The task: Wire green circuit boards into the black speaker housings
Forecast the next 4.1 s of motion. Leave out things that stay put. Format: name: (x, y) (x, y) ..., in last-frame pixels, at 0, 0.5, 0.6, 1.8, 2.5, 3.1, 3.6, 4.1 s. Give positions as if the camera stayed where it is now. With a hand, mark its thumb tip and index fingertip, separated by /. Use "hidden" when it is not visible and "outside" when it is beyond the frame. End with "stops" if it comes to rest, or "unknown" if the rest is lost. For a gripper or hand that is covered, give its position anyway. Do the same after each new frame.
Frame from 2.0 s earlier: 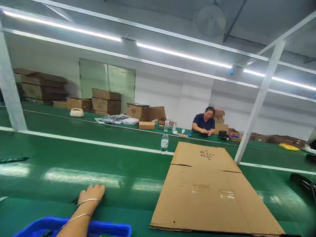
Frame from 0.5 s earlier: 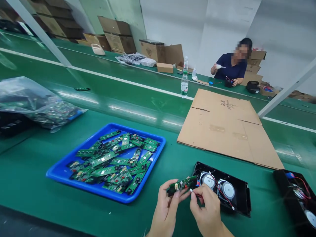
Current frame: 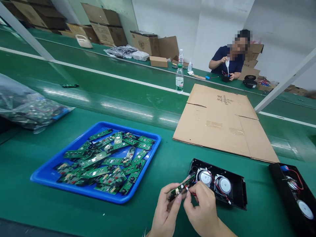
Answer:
green circuit board: (182, 188) (181, 190) (182, 189) (198, 188) (202, 185) (206, 185) (207, 187) (203, 183)
left hand: (180, 194)/(179, 184) (179, 196)/(183, 189) (179, 194)/(183, 193) (207, 194)/(202, 182) (203, 187)/(206, 177) (205, 188)/(215, 182) (205, 190)/(216, 187) (205, 187)/(207, 177)
right hand: (192, 192)/(188, 200) (189, 193)/(184, 199) (190, 194)/(184, 199) (225, 185)/(221, 182) (212, 185)/(208, 189) (213, 184)/(210, 184) (212, 186)/(208, 186) (225, 183)/(220, 184)

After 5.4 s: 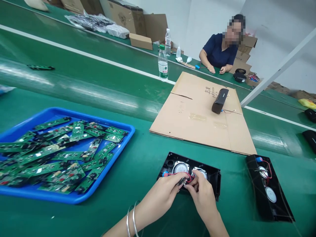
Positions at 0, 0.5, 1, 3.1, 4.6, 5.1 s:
black speaker housing: (220, 101) (220, 101) (220, 101) hidden hidden (198, 175)
left hand: (180, 185)/(192, 181) (181, 183)/(193, 179) (183, 182)/(183, 173) unknown
right hand: (188, 183)/(188, 175) (189, 181)/(184, 177) (191, 201)/(201, 161) outside unknown

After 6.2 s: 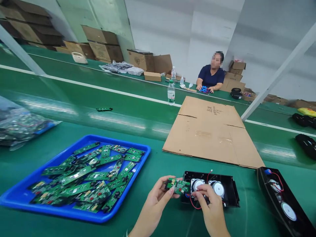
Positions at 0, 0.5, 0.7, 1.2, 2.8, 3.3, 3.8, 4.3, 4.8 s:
green circuit board: (178, 186) (189, 189) (191, 191) (191, 193) (173, 210) (198, 204) (198, 195) stops
left hand: (175, 186)/(175, 179) (190, 200)/(182, 194) (191, 201)/(187, 190) (194, 202)/(193, 196) (175, 215)/(177, 202) (202, 210)/(200, 200) (201, 198)/(200, 191) (202, 196)/(202, 191) (201, 199)/(206, 191)
right hand: (197, 191)/(195, 190) (196, 195)/(192, 200) (198, 194)/(194, 202) (200, 194)/(196, 201) (217, 199)/(214, 193) (222, 200)/(212, 200) (214, 194)/(209, 193) (209, 194)/(204, 197) (207, 195)/(204, 199)

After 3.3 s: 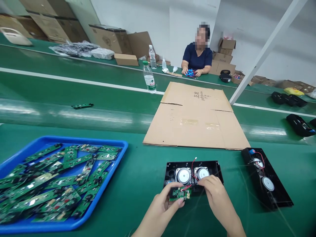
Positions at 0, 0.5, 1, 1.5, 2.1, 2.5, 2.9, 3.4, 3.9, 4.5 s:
green circuit board: (181, 193) (181, 185) (182, 183) (182, 185) (179, 185) (181, 181) (181, 183) (182, 184) (184, 188) (183, 190)
left hand: (184, 199)/(184, 189) (184, 188)/(184, 180) (185, 186)/(186, 179) (184, 188)/(190, 179) (183, 186)/(186, 179) (183, 184)/(182, 179) (183, 185)/(185, 177) (185, 186)/(187, 178) (185, 190)/(193, 183) (185, 191)/(192, 185)
right hand: (207, 185)/(197, 187) (199, 181)/(193, 181) (193, 181)/(189, 185) (191, 183)/(188, 187) (189, 182)/(187, 174) (199, 176)/(196, 177) (191, 184)/(187, 186) (192, 183)/(188, 188) (192, 184)/(190, 181) (189, 189)/(186, 189)

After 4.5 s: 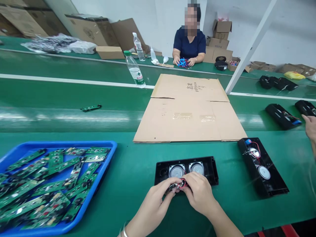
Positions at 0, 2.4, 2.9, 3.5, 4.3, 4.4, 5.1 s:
green circuit board: (91, 108) (91, 108) (91, 108) (99, 110) (177, 148) (177, 147) (175, 149)
left hand: (176, 188)/(184, 180) (120, 126)/(121, 121) (111, 110)/(108, 105) (121, 111)/(119, 109) (178, 148)/(184, 151) (180, 149)/(184, 153) (182, 157)/(182, 155)
right hand: (182, 184)/(179, 185) (203, 151)/(205, 143) unknown

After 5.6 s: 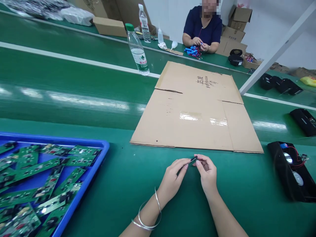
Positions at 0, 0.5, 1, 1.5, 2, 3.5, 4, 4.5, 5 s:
left hand: (187, 165)/(193, 162) (191, 169)/(195, 166) (189, 164)/(190, 166) (189, 165)/(190, 170) (190, 165)/(189, 171) (189, 166)/(195, 162) (187, 162)/(185, 156) stops
right hand: (197, 161)/(196, 158) (197, 162)/(197, 160) (194, 165)/(193, 164) (194, 165)/(192, 166) (193, 165)/(192, 167) (195, 163)/(195, 161) (197, 161)/(200, 154) (193, 165)/(193, 157) (192, 165)/(191, 157)

